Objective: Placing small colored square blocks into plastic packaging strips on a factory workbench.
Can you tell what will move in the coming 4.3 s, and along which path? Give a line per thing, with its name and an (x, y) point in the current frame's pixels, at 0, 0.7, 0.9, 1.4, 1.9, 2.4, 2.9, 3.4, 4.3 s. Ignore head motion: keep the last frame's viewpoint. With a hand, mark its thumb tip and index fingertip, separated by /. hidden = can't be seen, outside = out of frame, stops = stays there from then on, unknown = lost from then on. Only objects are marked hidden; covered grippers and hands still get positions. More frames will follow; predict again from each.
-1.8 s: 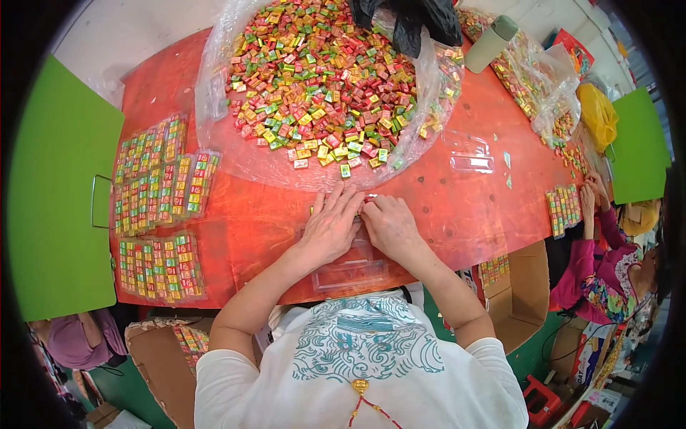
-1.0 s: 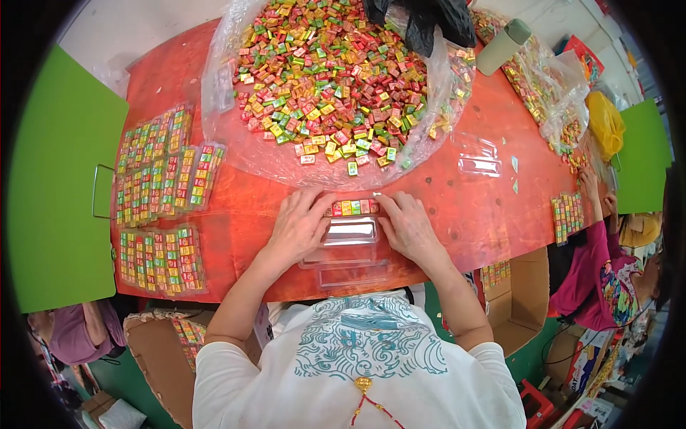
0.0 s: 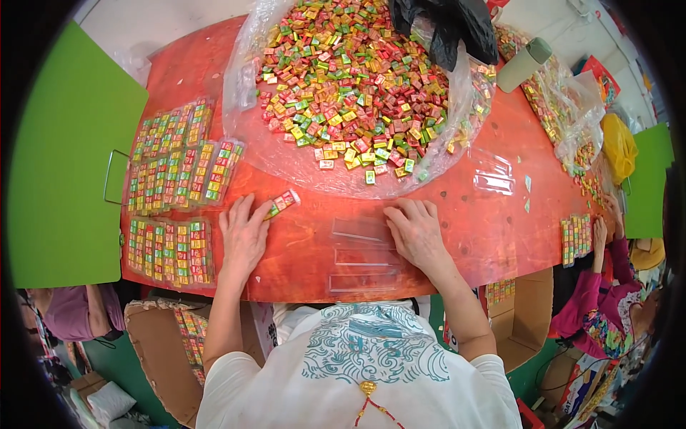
clear plastic packaging strip: (272, 209) (253, 216) stops
left hand: (265, 224)/(268, 202) (332, 192)/(340, 169) (314, 190)/(318, 165) (321, 175)/(315, 155) (317, 189)/(312, 172) (328, 195)/(320, 168) (329, 198)/(318, 181) (321, 179)/(322, 157) (361, 170)/(361, 162)
right hand: (392, 220)/(388, 210) (377, 187)/(367, 172) (379, 184)/(374, 175) (359, 183)/(358, 170) (346, 182)/(339, 171) (349, 188)/(344, 168) (363, 189)/(364, 171) (371, 194)/(374, 183) (392, 209)/(395, 195)

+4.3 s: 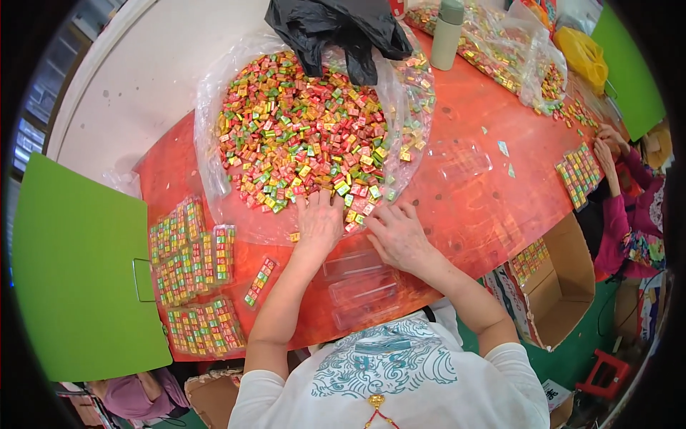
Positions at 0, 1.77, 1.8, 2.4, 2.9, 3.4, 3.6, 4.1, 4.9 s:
row of small colored blocks: hidden (312, 241) (312, 241) (319, 237) (325, 231) (330, 227) (330, 225) (327, 229) (327, 231)
left hand: (338, 211)/(335, 204) (308, 249)/(298, 242) (309, 250)/(299, 242) (314, 250)/(303, 237) (329, 238)/(315, 221) (332, 232)/(321, 219) (331, 235)/(321, 221) (318, 251)/(301, 225) (320, 244)/(314, 228)
right hand: (372, 237)/(369, 223) (334, 232)/(326, 221) (334, 232)/(326, 220) (342, 229)/(339, 220) (338, 232)/(339, 219) (347, 227)/(345, 217) (339, 226)/(332, 217) (346, 222)/(344, 209) (341, 229)/(333, 217)

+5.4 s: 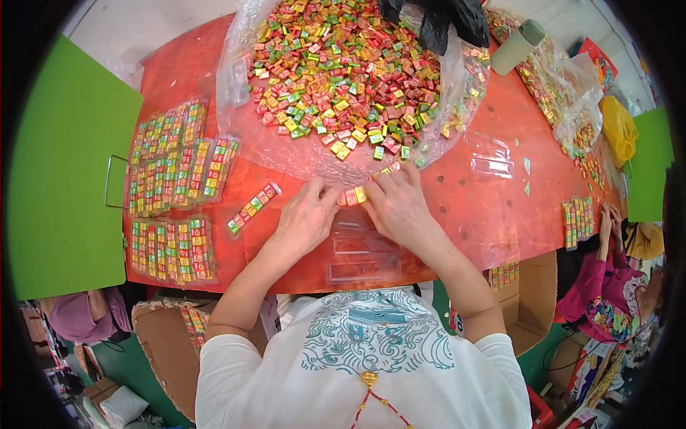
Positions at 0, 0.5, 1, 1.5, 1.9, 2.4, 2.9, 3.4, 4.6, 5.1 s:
clear plastic packaging strip: (362, 222) (361, 225) (355, 216) (354, 211) stops
row of small colored blocks: (353, 196) (366, 217) (355, 213) (356, 209) stops
left hand: (337, 206)/(341, 188) (349, 229)/(355, 194) (352, 237)/(350, 191) unknown
right hand: (368, 203)/(366, 186) (392, 231)/(392, 215) (369, 219)/(364, 208) (379, 177)/(379, 167) (381, 208)/(379, 190) (375, 215)/(377, 203) (382, 186)/(383, 176) (375, 180)/(379, 171) (389, 177)/(390, 171) (387, 174)/(394, 166)

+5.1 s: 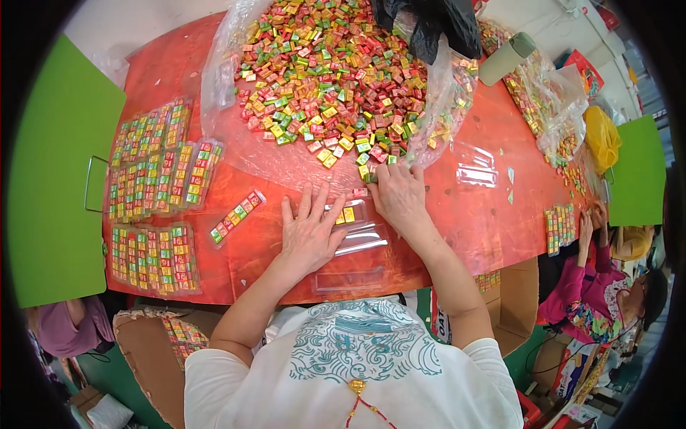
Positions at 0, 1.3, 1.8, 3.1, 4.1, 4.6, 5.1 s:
clear plastic packaging strip: (338, 216) (341, 216) (331, 218) (238, 215) (205, 252) stops
row of small colored blocks: (342, 216) (342, 215) (329, 219) (243, 210) (205, 252) stops
small green block: (372, 178) (355, 213) (358, 211) hidden hidden hidden hidden
left hand: (341, 233)/(341, 195) (343, 232)/(341, 194) (305, 212)/(299, 179) (249, 230)/(238, 199) (254, 228)/(236, 198) (359, 180)/(353, 143) (303, 182)/(307, 150)
right hand: (371, 183)/(380, 175) (363, 214)/(359, 208) (372, 210)/(371, 201) (367, 216)/(362, 207) (359, 218)/(356, 209) (358, 216)/(355, 207) (355, 210)/(351, 197)

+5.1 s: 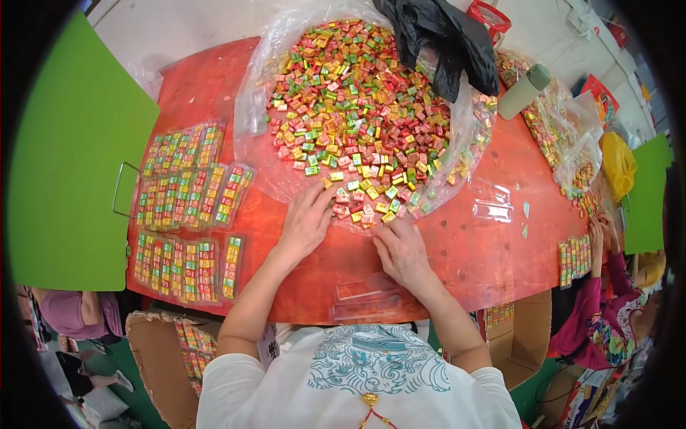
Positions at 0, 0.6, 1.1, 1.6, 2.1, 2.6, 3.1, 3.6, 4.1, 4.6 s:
row of small colored blocks: hidden (326, 214) (331, 214) (331, 215) (338, 216) (340, 217) stops
left hand: (328, 212)/(334, 182) (316, 215)/(319, 186) (318, 211)/(319, 200) (319, 221)/(318, 198) (327, 224)/(327, 204) stops
right hand: (376, 241)/(372, 229) (360, 221)/(356, 203) (337, 226)/(341, 210) (352, 223)/(351, 204) (350, 225)/(350, 211) (360, 207)/(359, 194) (364, 227)/(366, 214) (368, 230)/(373, 214) (363, 224)/(374, 217) (356, 228)/(357, 213)

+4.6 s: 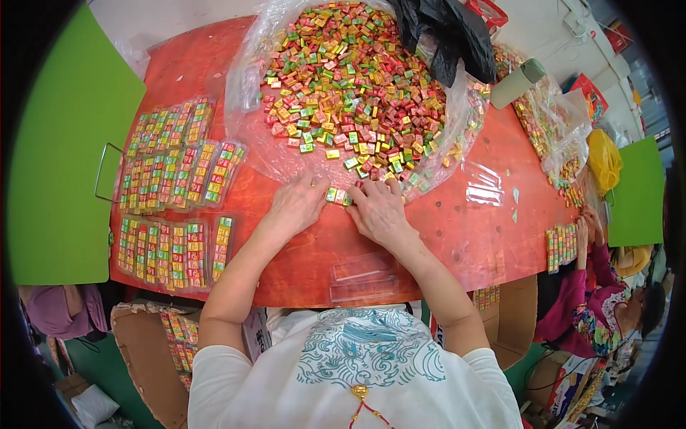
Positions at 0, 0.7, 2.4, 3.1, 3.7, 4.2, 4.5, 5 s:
clear plastic packaging strip: (361, 267) (357, 261) (344, 233) (336, 232) (326, 232) stops
row of small colored blocks: (339, 196) (344, 196) (342, 232) (331, 232) (318, 232) (319, 231) (320, 230) (325, 229)
left hand: (321, 201)/(324, 183) (323, 201)/(324, 184) (323, 240)/(325, 211) (320, 245)/(314, 211) (318, 244)/(312, 209) (325, 247)/(326, 218) stops
right hand: (351, 207)/(353, 192) (367, 256)/(370, 248) (365, 244)/(367, 230) (345, 239)/(345, 225) (333, 238)/(327, 231) (349, 236)/(348, 226) (340, 232)/(344, 227) (343, 221)/(349, 216)

